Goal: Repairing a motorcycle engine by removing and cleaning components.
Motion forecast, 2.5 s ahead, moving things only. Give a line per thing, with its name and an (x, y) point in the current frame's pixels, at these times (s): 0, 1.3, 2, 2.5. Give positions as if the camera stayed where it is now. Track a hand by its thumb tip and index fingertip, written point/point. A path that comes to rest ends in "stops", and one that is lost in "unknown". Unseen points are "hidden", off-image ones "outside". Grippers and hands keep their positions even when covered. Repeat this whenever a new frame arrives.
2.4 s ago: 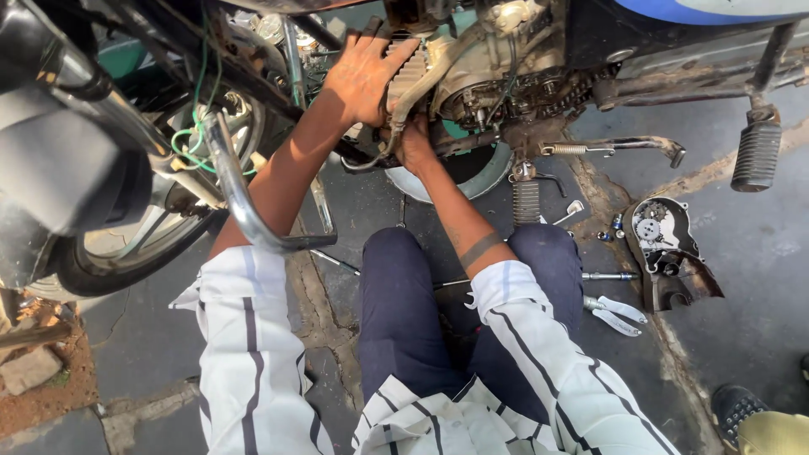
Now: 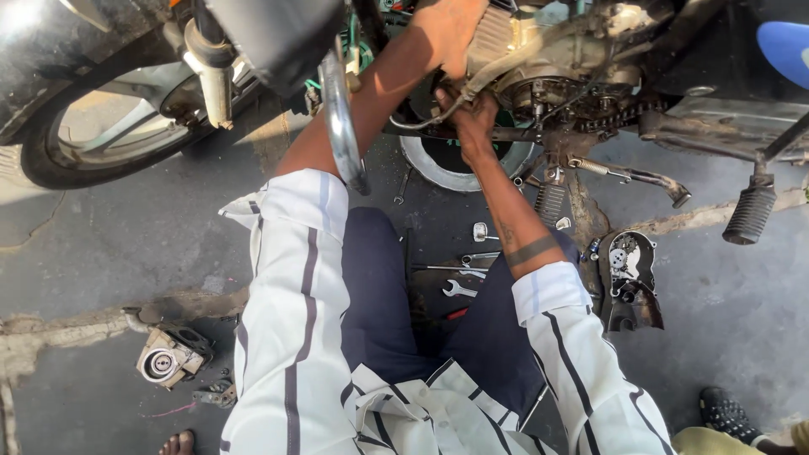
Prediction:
finned metal engine cylinder block: (488, 45) (442, 42) (431, 46) (438, 40)
left hand: (457, 66)/(481, 10) (422, 71)/outside (420, 89)/outside (370, 119)/(372, 104)
right hand: (443, 94)/(459, 81) (438, 105)/(432, 89) (427, 93)/(423, 102) (450, 124)/(460, 120)

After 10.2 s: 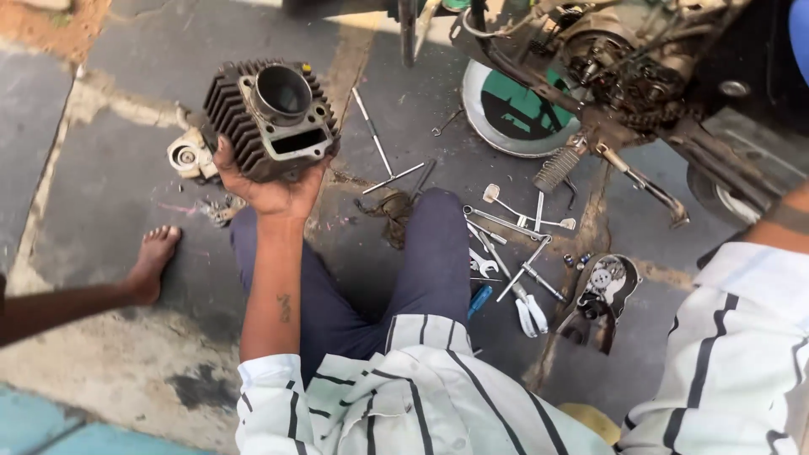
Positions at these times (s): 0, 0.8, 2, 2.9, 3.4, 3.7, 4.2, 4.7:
finned metal engine cylinder block: (272, 119) (314, 99) (323, 73) (309, 77) (323, 75) (336, 87) (322, 85) (321, 88)
dirty brown rag: (396, 216) (396, 216) (273, 84) (494, 64) (267, 52) (317, 23) (249, 27) (304, 13)
left hand: (225, 147)/(271, 97) (287, 90)/(324, 87) (305, 77)/(327, 74) (286, 68)/(319, 65) (310, 73)/(336, 74) (317, 85)/(344, 88) (300, 81)/(332, 82) (299, 81)/(330, 83)
right hand: (700, 82)/(716, 68) (533, 21)/(546, 25) (306, 92)/(315, 79) (510, 56)/(525, 31) (311, 66)/(308, 48) (348, 9)/outside (306, 65)/(289, 47) outside

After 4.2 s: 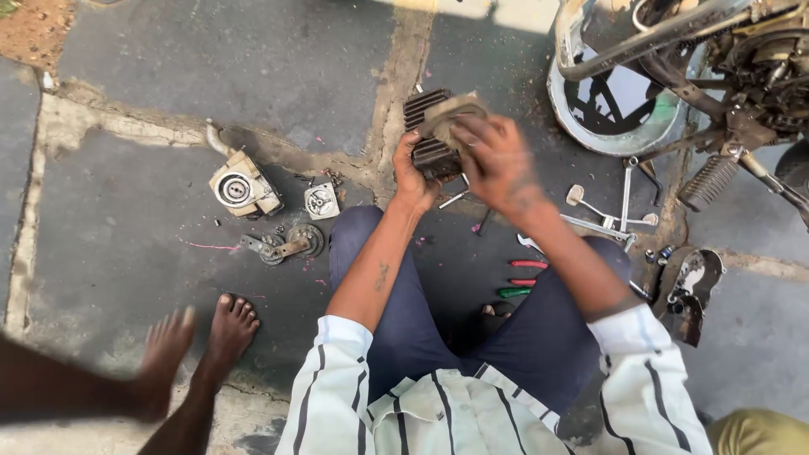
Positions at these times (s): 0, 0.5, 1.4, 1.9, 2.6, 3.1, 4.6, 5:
finned metal engine cylinder block: (436, 134) (433, 136) (405, 124) (409, 117) (421, 129) (413, 121) (433, 113) (440, 113)
dirty brown rag: (455, 120) (471, 72) (448, 124) (471, 253) (471, 253) (471, 253) (465, 213) (539, 144)
left hand: (413, 132)/(441, 127) (412, 132)/(438, 127) (387, 125)/(411, 113) (370, 126)/(404, 104) (373, 139)/(407, 118) (371, 127)/(403, 104) (399, 115)/(430, 100) (409, 116)/(435, 104)
right hand: (476, 141)/(468, 125) (464, 17)/(476, 12) (442, 171)/(437, 147) (668, 78)/(753, 65) outside (504, 179)/(502, 177) (472, 214)/(482, 212) (560, 173)/(556, 154)

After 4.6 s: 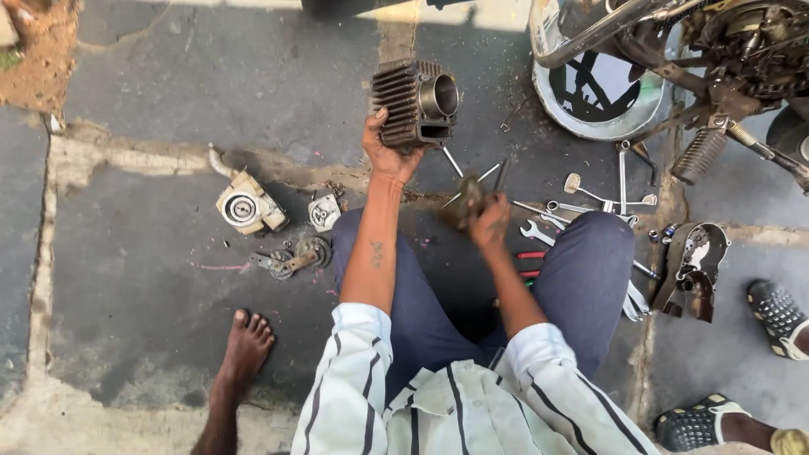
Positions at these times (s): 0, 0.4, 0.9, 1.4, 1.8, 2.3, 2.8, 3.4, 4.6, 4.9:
finned metal engine cylinder block: (413, 104) (421, 103) (444, 123) (459, 136) (464, 143) (467, 149) (477, 151) (469, 146) (499, 148) (509, 160)
dirty brown rag: (465, 203) (528, 122) (497, 129) (506, 162) (513, 158) (508, 173) (491, 193) (522, 157) (488, 151) (525, 159)
left hand: (380, 110)/(409, 91) (390, 109)/(415, 95) (421, 126)/(445, 117) (436, 137)/(460, 132) (438, 143)/(461, 141) (438, 146)/(465, 141) (451, 148)/(474, 147) (443, 141)/(471, 139) (514, 187)/(482, 107) (510, 177)/(516, 153)
right hand: (471, 202)/(481, 200) (549, 148)/(544, 129) (496, 155)/(496, 146) (490, 198)/(486, 166) (530, 179)/(553, 122) (533, 216)/(516, 173) (515, 200)/(503, 177) (534, 175)/(551, 156) (544, 155)/(493, 134) (567, 164)/(511, 136)

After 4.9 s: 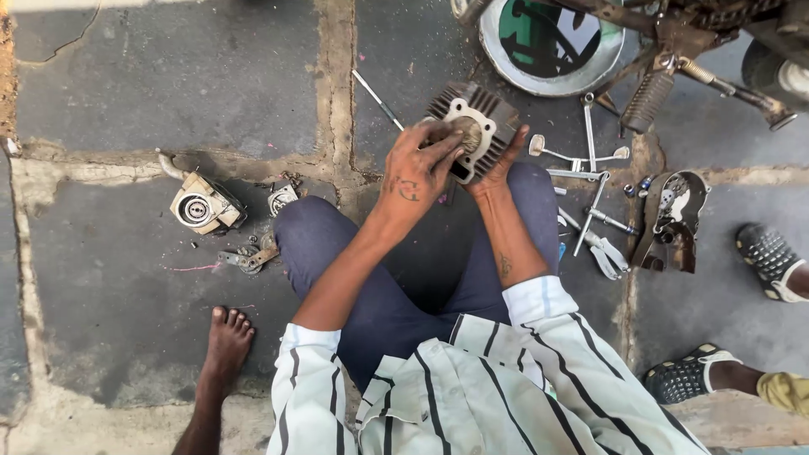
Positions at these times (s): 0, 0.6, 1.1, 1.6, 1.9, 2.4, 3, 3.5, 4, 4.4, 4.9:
finned metal engine cylinder block: (473, 130) (477, 136) (489, 121) (516, 112) (513, 122) (506, 135) (519, 130) (459, 158) (447, 151) (383, 89) (326, 78)
dirty brown rag: (465, 134) (449, 144) (459, 133) (364, 106) (343, 98) (101, 86) (280, 117) (302, 122) (302, 122) (302, 122) (285, 109)
left hand: (460, 153)/(461, 127) (466, 156)/(462, 140) (435, 158)/(444, 141) (236, 86)/(233, 78) (213, 71)/(190, 56) (148, 60)/(114, 59) (333, 106)/(330, 100) (425, 125)/(451, 154) (401, 128)/(441, 134) (331, 114)/(371, 98) (289, 102)/(313, 79)
right hand: (534, 126)/(473, 103) (522, 138)/(480, 89) (539, 121)/(495, 94) (573, 119)/(527, 88) (577, 128)/(525, 106) (562, 122)/(506, 93) (585, 122)/(502, 71) (493, 142)/(443, 108) (464, 126)/(423, 113) (391, 28)/(371, 49) (387, 98)/(381, 105)

